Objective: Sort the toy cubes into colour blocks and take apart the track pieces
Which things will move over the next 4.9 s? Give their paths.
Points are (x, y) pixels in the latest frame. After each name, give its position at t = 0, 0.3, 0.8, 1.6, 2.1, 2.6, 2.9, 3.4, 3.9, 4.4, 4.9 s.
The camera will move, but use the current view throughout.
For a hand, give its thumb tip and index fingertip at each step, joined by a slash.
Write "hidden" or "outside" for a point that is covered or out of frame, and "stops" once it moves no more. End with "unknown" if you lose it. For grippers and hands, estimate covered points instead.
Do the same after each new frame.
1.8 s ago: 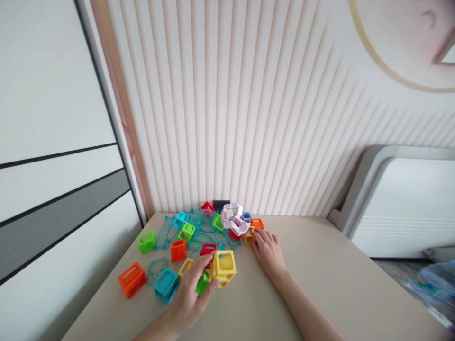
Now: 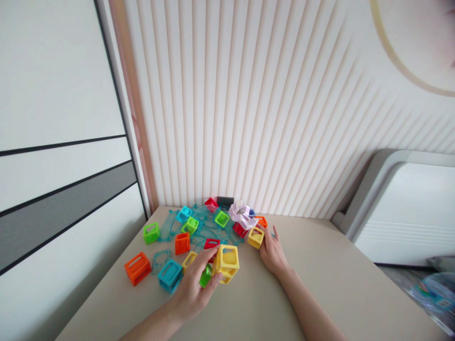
yellow block of joined cubes: (227, 263) (226, 264) (226, 263) (226, 264) (227, 264) (226, 265) (224, 263) (217, 258) (219, 264) (215, 257) (215, 255)
yellow cube: (256, 237) (256, 236) (266, 232) (266, 231) (265, 231) (270, 229) (269, 229) (275, 228) (255, 248) (237, 265) (234, 263)
left hand: (218, 272)/(218, 249) (218, 272)/(218, 249) (218, 272)/(219, 249) (217, 272)/(218, 250) (217, 273)/(219, 250) (217, 274)/(219, 251) (216, 269)/(217, 247) (210, 259)/(214, 245) (214, 261)/(215, 250) (210, 253)/(212, 244) (212, 252)/(212, 240)
right hand: (263, 241)/(254, 227) (262, 234)/(257, 227) (273, 230)/(269, 229) (272, 229)/(269, 229) (271, 231)/(268, 228) (275, 229)/(273, 225) (273, 229)/(272, 225) (279, 228)/(279, 222) (260, 257)/(259, 240) (246, 276)/(241, 265) (237, 274)/(237, 249)

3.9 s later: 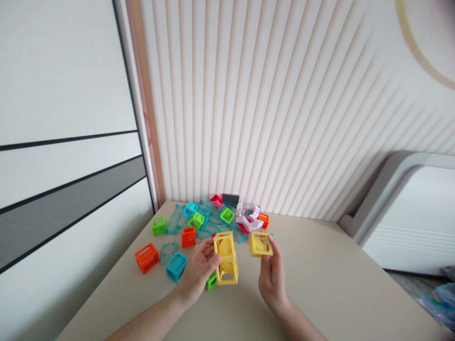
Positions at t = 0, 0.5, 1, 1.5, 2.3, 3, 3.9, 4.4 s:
yellow block of joined cubes: (225, 258) (221, 251) (221, 249) (221, 250) (225, 258) (228, 270) (217, 255) (190, 230)
yellow cube: (260, 244) (242, 260) (240, 258) (250, 249) (246, 259) (250, 277) (237, 256) (203, 219)
left hand: (221, 254)/(221, 244) (217, 247)/(218, 239) (219, 246)/(219, 235) (219, 246)/(221, 235) (228, 271)/(224, 241) (233, 291)/(230, 258) (226, 268)/(217, 242) (198, 228)/(187, 220)
right hand: (266, 254)/(265, 237) (251, 271)/(247, 260) (242, 269)/(242, 245) (255, 256)/(254, 239) (245, 269)/(250, 252) (246, 287)/(245, 263) (262, 276)/(252, 251) (212, 299)/(200, 281)

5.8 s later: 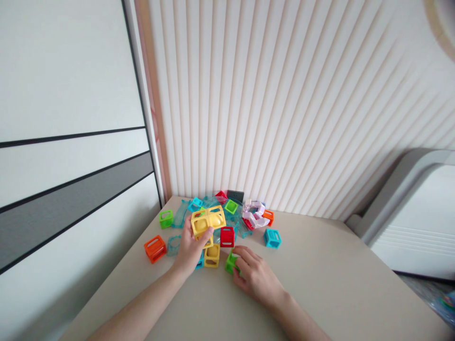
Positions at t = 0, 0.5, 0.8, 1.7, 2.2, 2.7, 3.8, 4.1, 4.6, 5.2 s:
yellow block of joined cubes: (204, 224) (205, 224) (205, 225) (210, 227) (212, 229) (208, 227) (214, 238) (216, 241) (221, 244) (226, 246)
yellow cube: (217, 218) (218, 218) (218, 218) (223, 223) (224, 223) (220, 221) (229, 231) (231, 234) (236, 238) (238, 236)
yellow cube: (212, 256) (212, 256) (212, 256) (216, 263) (224, 264) (233, 255) (241, 265) (241, 265) (239, 265) (240, 259)
green cube: (232, 262) (240, 248) (243, 248) (241, 246) (241, 246) (241, 246) (241, 246) hidden hidden hidden
left hand: (211, 225)/(201, 215) (212, 227)/(202, 215) (212, 226)/(203, 215) (217, 230)/(207, 217) (218, 232)/(210, 219) (214, 230)/(204, 216) unknown
right hand: (238, 267)/(232, 267) (226, 269)/(217, 254) (226, 267)/(219, 251) (220, 268)/(221, 269) (235, 261)/(226, 247) (241, 262)/(239, 260) (245, 271)/(249, 256) (243, 267)/(249, 253) (239, 266)/(245, 249) (243, 262)/(251, 234)

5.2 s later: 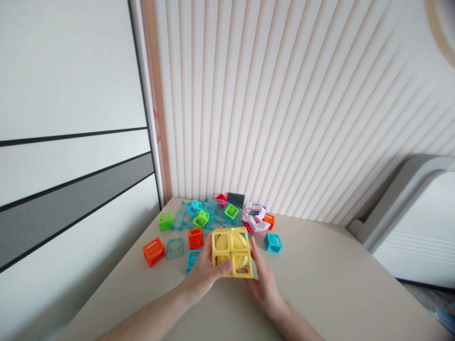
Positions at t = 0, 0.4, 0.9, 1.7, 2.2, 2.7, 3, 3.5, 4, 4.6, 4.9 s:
yellow block of joined cubes: (227, 250) (225, 248) (226, 251) (229, 254) (227, 254) (230, 253) (236, 256) (242, 260) (241, 269) (241, 274) (237, 262)
yellow cube: (240, 240) (238, 238) (238, 240) (243, 249) (240, 249) (244, 248) hidden hidden hidden hidden hidden
yellow cube: (242, 264) (240, 261) (239, 264) (241, 273) (239, 273) (241, 269) hidden hidden hidden hidden hidden
left hand: (233, 263)/(224, 229) (233, 259)/(223, 227) (232, 257)/(222, 229) (234, 266)/(225, 235) (232, 265)/(223, 238) (227, 262)/(221, 229) (222, 250)/(233, 237) (232, 277)/(228, 242) (239, 313)/(230, 242) (239, 310)/(234, 245) (237, 297)/(225, 237)
right hand: (243, 267)/(252, 238) (240, 275)/(254, 238) (244, 268)/(247, 239) (246, 265)/(241, 249) (245, 266)/(238, 248) (249, 260)/(239, 246) (255, 255)/(243, 248) (248, 301)/(248, 243) (250, 310)/(250, 247) (245, 316)/(250, 248) (246, 294)/(243, 246)

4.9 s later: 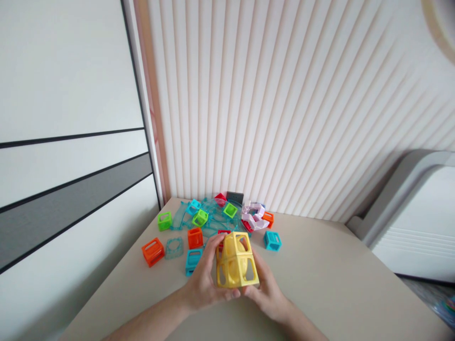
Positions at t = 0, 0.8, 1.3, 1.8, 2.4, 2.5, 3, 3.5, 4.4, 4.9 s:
yellow block of joined cubes: (236, 260) (235, 257) (229, 253) (229, 254) (228, 255) (229, 255) (228, 256) (225, 245) (264, 232) (309, 218)
yellow cube: hidden (248, 248) (242, 246) (242, 249) (241, 250) (242, 250) (242, 252) (235, 240) hidden hidden
yellow cube: hidden (246, 275) (239, 273) (240, 275) (239, 276) (240, 277) (240, 278) (238, 260) hidden hidden
left hand: (237, 296)/(224, 236) (232, 267)/(226, 227) (232, 263)/(222, 228) (235, 265)/(226, 237) (234, 263)/(226, 236) (233, 264)/(227, 236) (234, 268)/(226, 238) (227, 256)/(213, 229) (232, 276)/(232, 244) (235, 278)/(243, 256)
right hand: (245, 293)/(242, 245) (257, 250)/(243, 254) (247, 261)/(241, 244) (246, 263)/(245, 241) (245, 263)/(245, 240) (245, 265)/(244, 242) (245, 267)/(245, 244) (236, 276)/(245, 244) (254, 249)/(277, 227) (294, 223)/(316, 219)

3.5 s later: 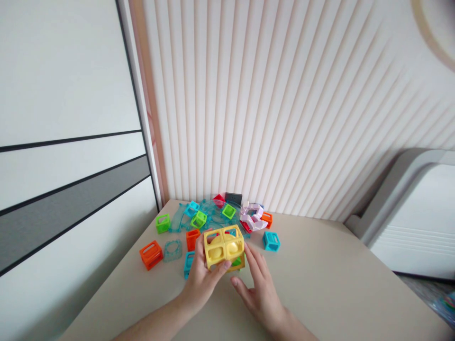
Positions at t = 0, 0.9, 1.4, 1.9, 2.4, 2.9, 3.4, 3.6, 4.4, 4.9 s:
yellow block of joined cubes: (223, 247) (264, 233) (308, 218) (318, 215) (316, 211) (314, 210) (309, 213) stops
left hand: (225, 258)/(211, 230) (230, 278)/(230, 246) (233, 280)/(241, 258) (234, 283)/(246, 269) (234, 285)/(248, 280) (233, 287)/(247, 279) (236, 291)/(252, 287) (237, 293)/(252, 290) (219, 256)/(229, 239) (216, 255)/(228, 239)
right hand: (234, 278)/(243, 245) (252, 250)/(275, 227) (292, 223)/(314, 218) (304, 219)/(325, 220) (302, 217)/(324, 217) (300, 217)/(322, 217) (298, 219)/(320, 217) (303, 221)/(321, 219) (238, 267)/(235, 250) (242, 263)/(234, 252)

